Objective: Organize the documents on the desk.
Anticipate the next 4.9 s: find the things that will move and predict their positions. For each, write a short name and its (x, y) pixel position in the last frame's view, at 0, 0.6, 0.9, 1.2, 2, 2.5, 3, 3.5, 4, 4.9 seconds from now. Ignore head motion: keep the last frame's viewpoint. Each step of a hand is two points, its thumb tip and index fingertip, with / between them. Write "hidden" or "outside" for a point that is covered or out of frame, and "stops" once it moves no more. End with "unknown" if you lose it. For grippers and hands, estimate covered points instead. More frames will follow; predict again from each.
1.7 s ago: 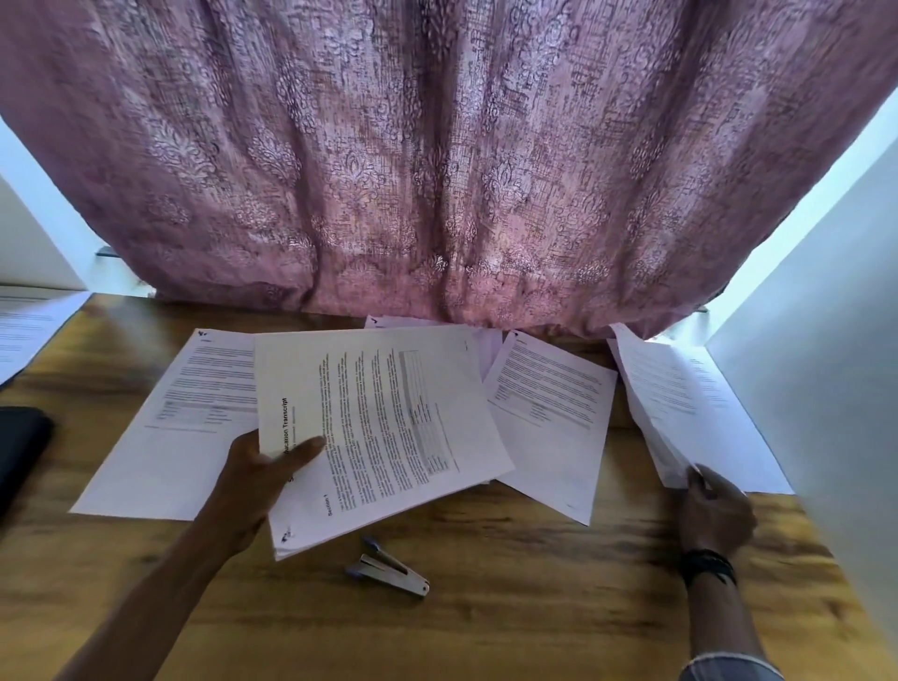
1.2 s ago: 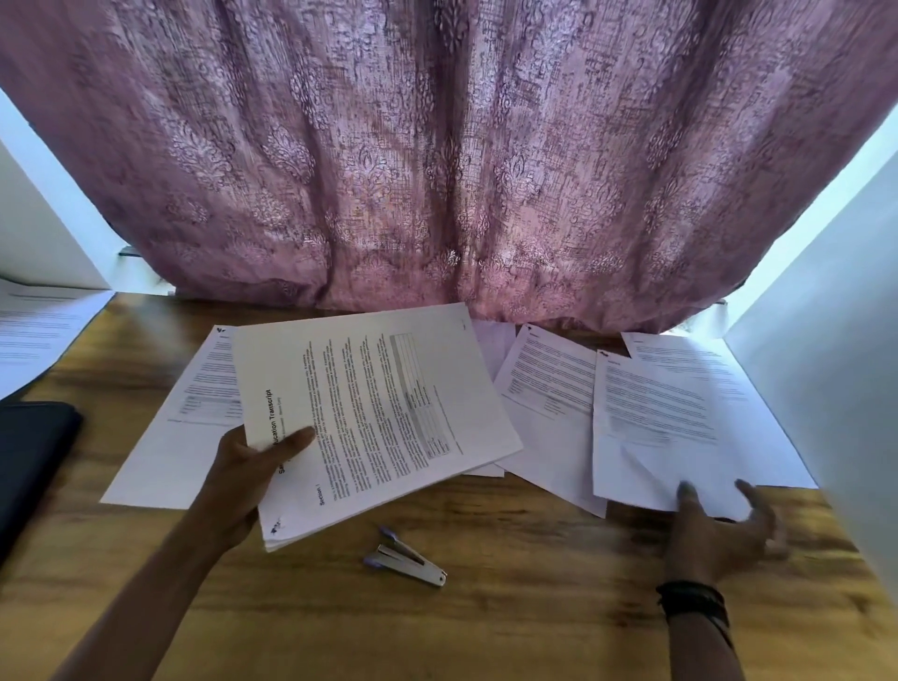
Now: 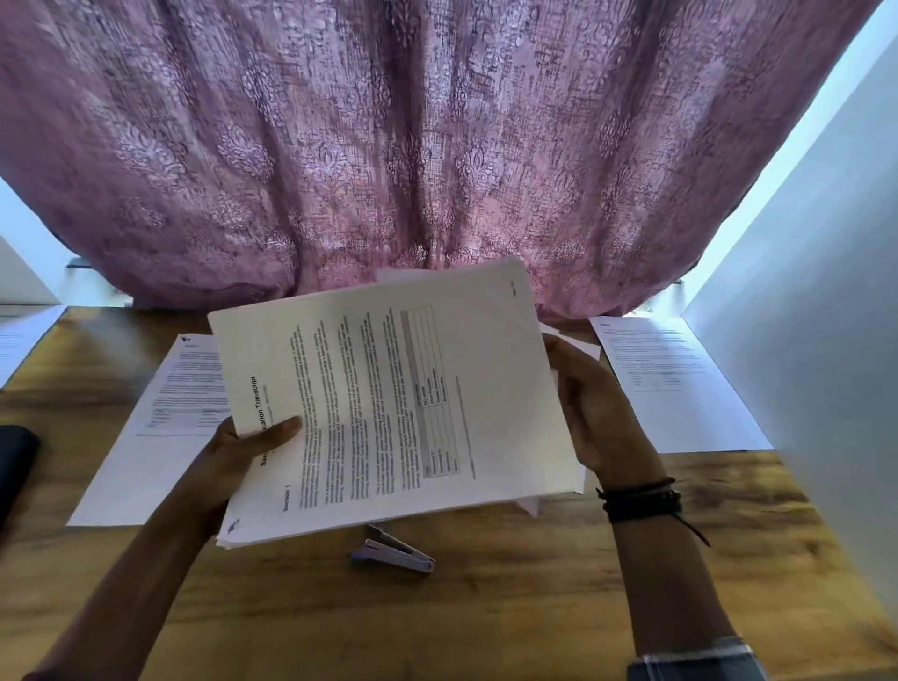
stack of education transcript pages: (393, 403) (419, 382) (415, 354) (417, 401) (396, 412) (384, 407) (353, 384) (378, 441) (402, 453) (390, 373)
printed white sheet: (575, 351) (575, 351) (575, 351) (575, 351) (538, 398) (549, 387) (580, 366) (559, 390) (550, 448) hidden
left hand: (293, 447)/(306, 399) (337, 413)/(350, 397) (331, 394)/(325, 364) (339, 422)/(329, 397) (324, 426)/(319, 407) (316, 422)/(312, 406) (268, 403)/(264, 376) (276, 433)/(294, 398) (317, 415)/(328, 397) (291, 388)/(277, 362)
right hand: (542, 349)/(508, 334) (482, 378)/(479, 268) (521, 364)/(521, 323) (502, 413)/(507, 385) (556, 414)/(590, 406) (589, 396)/(597, 390) (622, 347)/(625, 331) (565, 368)/(553, 334) (503, 346)/(488, 341) (484, 404)/(486, 382)

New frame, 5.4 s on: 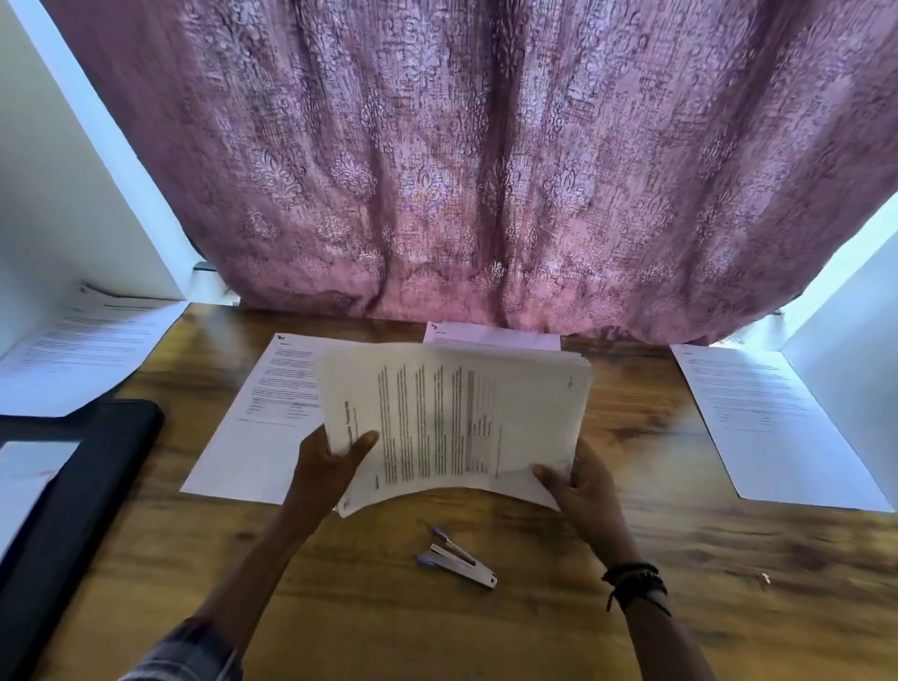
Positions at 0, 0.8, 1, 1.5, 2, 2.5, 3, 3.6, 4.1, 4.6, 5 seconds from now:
stack of education transcript pages: (452, 421) (450, 443) (450, 417) (413, 381) (434, 387) (434, 403) (425, 390) (440, 433) (473, 418) (451, 439) (453, 417)
left hand: (380, 433)/(367, 416) (352, 445)/(353, 433) (376, 425)/(380, 417) (357, 389)/(355, 358) (395, 392)/(397, 363) (390, 407)/(391, 380) (372, 413)/(379, 395) (338, 433)/(345, 418) (378, 431)/(378, 416) (371, 454)/(375, 438) (365, 442)/(363, 420)
right hand: (534, 468)/(547, 432) (515, 479)/(532, 448) (483, 490)/(496, 459) (541, 421)/(527, 401) (481, 402)/(485, 376) (485, 424)/(488, 397) (481, 429)/(485, 407) (502, 480)/(507, 441) (546, 460)/(555, 417) (527, 494)/(532, 472) (533, 474)/(547, 440)

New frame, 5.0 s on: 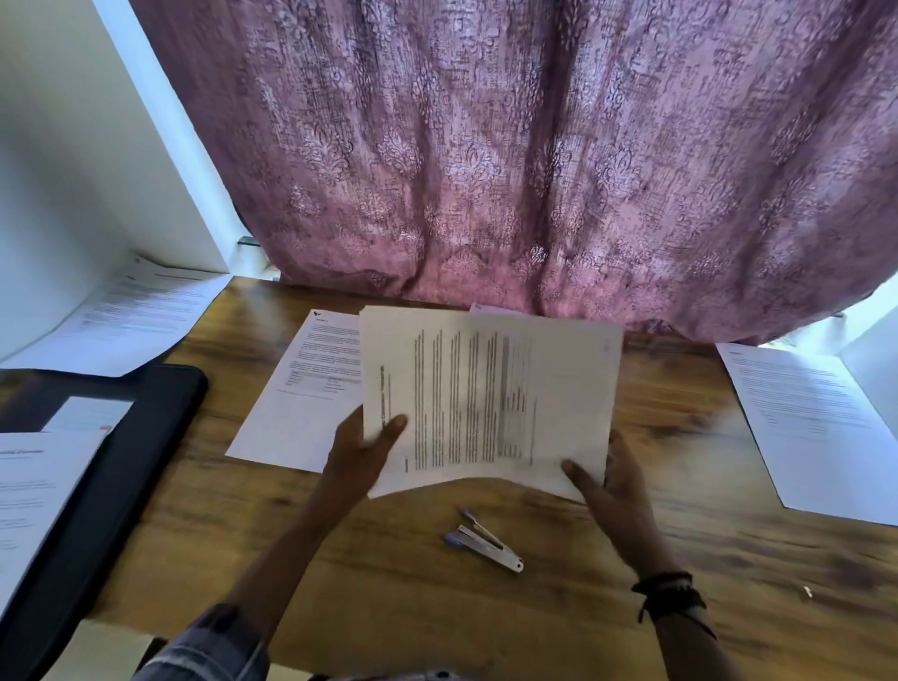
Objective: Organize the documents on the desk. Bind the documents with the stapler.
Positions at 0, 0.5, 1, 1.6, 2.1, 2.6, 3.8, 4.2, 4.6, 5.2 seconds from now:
stack of education transcript pages: (488, 400) (470, 451) (469, 458) (473, 452) (470, 450) (469, 448) (470, 448) (476, 450) (466, 452) (475, 453)
small metal stapler: (485, 543) (485, 543) (485, 543) (480, 544) (473, 583) (444, 596) (456, 559) (463, 564) (457, 573) (451, 573)
left hand: (401, 419)/(400, 397) (386, 478)/(356, 458) (384, 524)/(380, 501) (401, 528)/(395, 503) (406, 530)/(401, 506) (420, 541)/(411, 507) (428, 545)/(414, 509) (436, 548)/(422, 510) (438, 500)/(386, 491) (427, 494)/(407, 496)
right hand: (567, 463)/(582, 430) (557, 462)/(562, 435) (560, 465)/(566, 444) (473, 558)/(502, 507) (460, 583)/(461, 577) (435, 528)/(402, 578) (437, 506)/(426, 510) (435, 510)/(445, 499) (436, 516)/(437, 505) (439, 512)/(425, 533)

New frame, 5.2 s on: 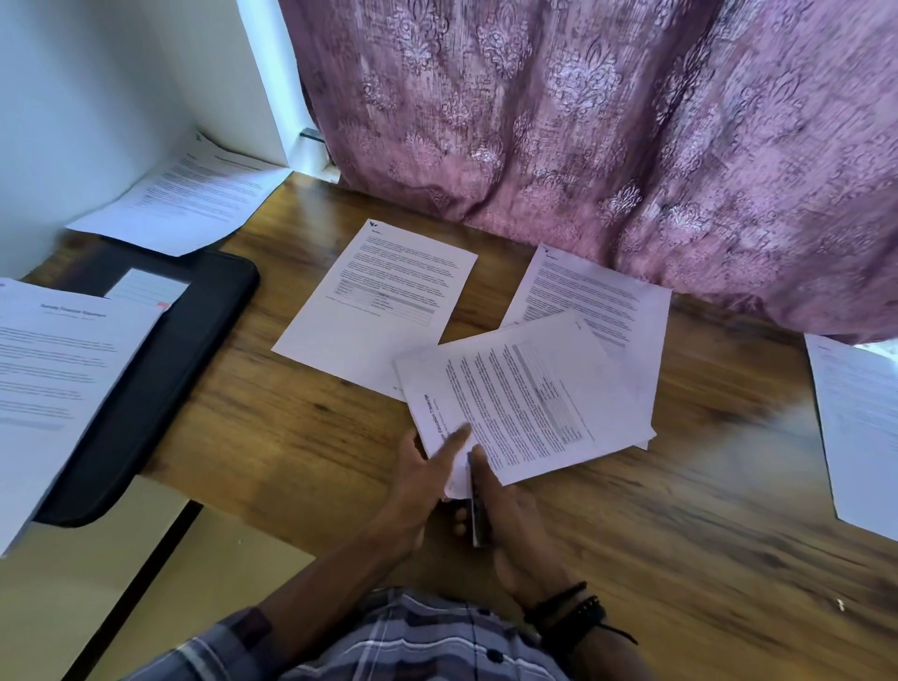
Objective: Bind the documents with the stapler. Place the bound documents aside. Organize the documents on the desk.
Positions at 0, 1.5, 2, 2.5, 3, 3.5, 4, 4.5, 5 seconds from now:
stack of education transcript pages: (522, 400) (346, 311) (219, 304) (63, 389) (61, 417) (40, 400) stops
small metal stapler: (477, 508) hidden hidden hidden hidden hidden (578, 521) stops
internship documentation title page: (185, 197) (185, 197) (185, 197) (185, 197) (185, 197) (188, 201) (246, 229) (376, 323) (373, 339)
left hand: (467, 430)/(443, 427) (228, 162)/(238, 161) (50, 225)/(54, 210) outside outside (153, 244)/(156, 243) (197, 265)/(212, 267) (298, 385)/(315, 381) (287, 291)/(292, 291)
right hand: (477, 450)/(457, 466) (391, 335)/(404, 300) (236, 324)/(233, 300) (77, 372)/(82, 376) (80, 377)/(119, 376) (177, 342)/(205, 336) (278, 283)/(287, 298) (374, 327)/(392, 298) (391, 356)/(395, 337)

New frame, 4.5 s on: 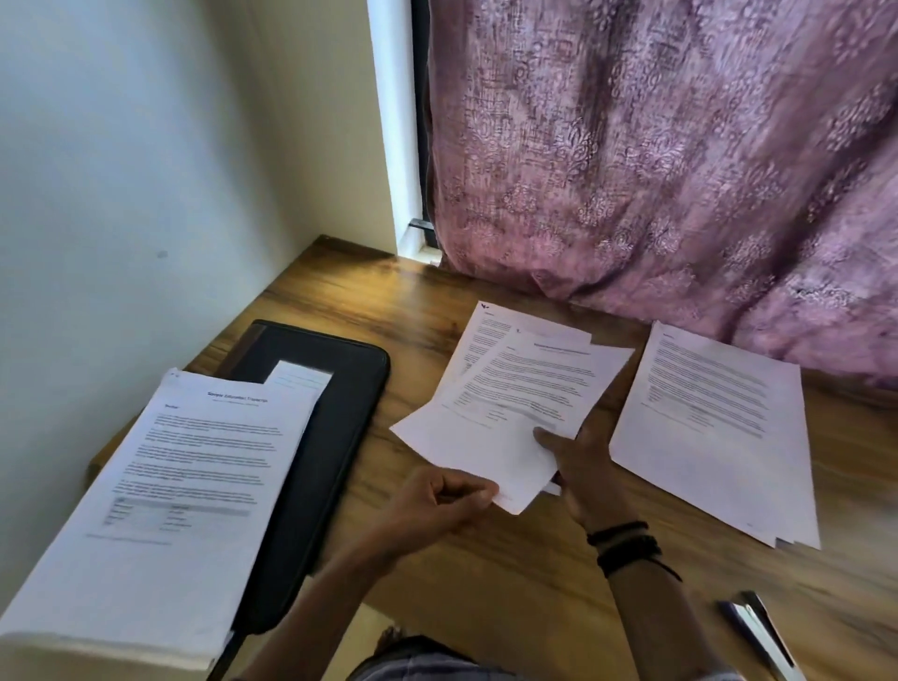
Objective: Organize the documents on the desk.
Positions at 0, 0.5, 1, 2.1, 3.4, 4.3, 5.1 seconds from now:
internship documentation title page: (512, 410) (511, 427) (476, 386) (476, 396) (616, 403) (620, 414) (636, 457)
printed white sheet: (491, 334) (491, 334) (491, 334) (588, 388) hidden hidden hidden
printed white sheet: (713, 428) (713, 428) (713, 428) (713, 428) (718, 427) (717, 434) (739, 490)
left hand: (493, 495)/(501, 488) (461, 394)/(458, 391) (428, 372)/(432, 364) (435, 378)/(438, 377) (583, 388)/(585, 372) (591, 392)/(588, 376) (581, 400)/(589, 397)
right hand: (535, 424)/(547, 393) (559, 456)/(556, 434) (575, 428)/(583, 450) (584, 442)/(589, 410) (744, 461)/(782, 467) (762, 477)/(806, 466) (758, 513)/(742, 476)

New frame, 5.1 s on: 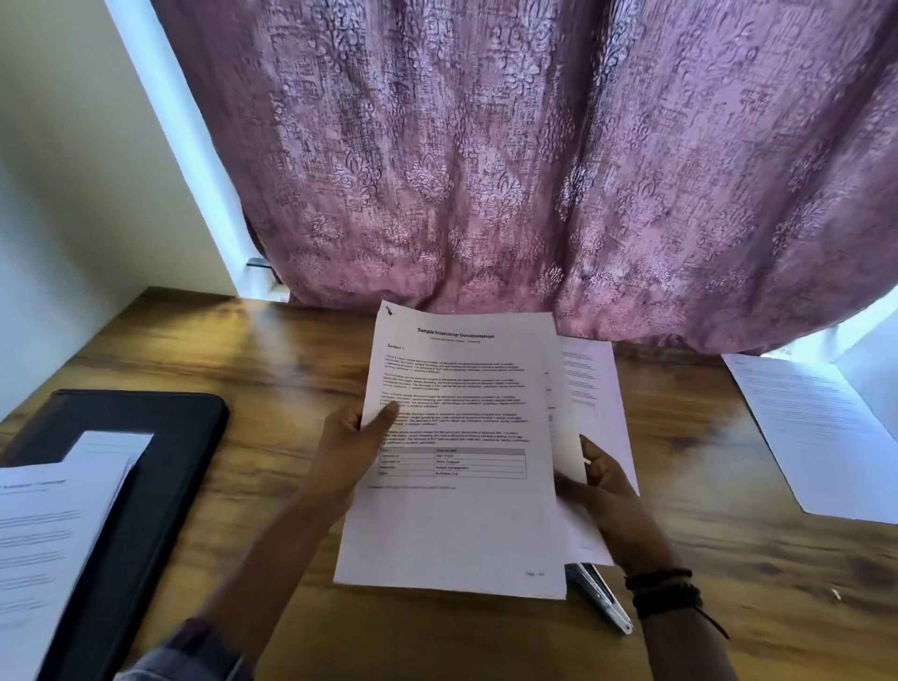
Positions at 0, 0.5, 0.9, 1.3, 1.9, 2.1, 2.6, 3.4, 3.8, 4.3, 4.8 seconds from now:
internship documentation title page: (456, 447) (455, 378) (454, 395) (456, 403) (494, 446) (518, 447) (566, 459) (553, 453) (543, 464) (525, 469) (498, 477)
printed white sheet: (817, 435) (817, 435) (817, 435) (817, 435) (817, 435) (817, 435) (846, 439) (772, 491) (749, 476) (701, 434) (606, 474)
left hand: (395, 404)/(403, 400) (383, 370)/(382, 353) (381, 388)/(380, 378) (390, 395)/(400, 376) (448, 418)/(452, 412) (473, 419)/(476, 415) (526, 430)/(522, 422) (513, 423)/(509, 417) (502, 429)/(496, 424) (483, 434)/(476, 435) (446, 443)/(446, 450)
right hand: (550, 471)/(538, 442) (502, 442)/(503, 407) (497, 445)/(501, 411) (499, 448)/(506, 415) (567, 470)/(561, 439) (664, 468)/(675, 446) (769, 489)/(810, 485) (796, 534)/(872, 543) (795, 534)/(832, 497) (735, 516)/(744, 470) (616, 482)/(600, 447)

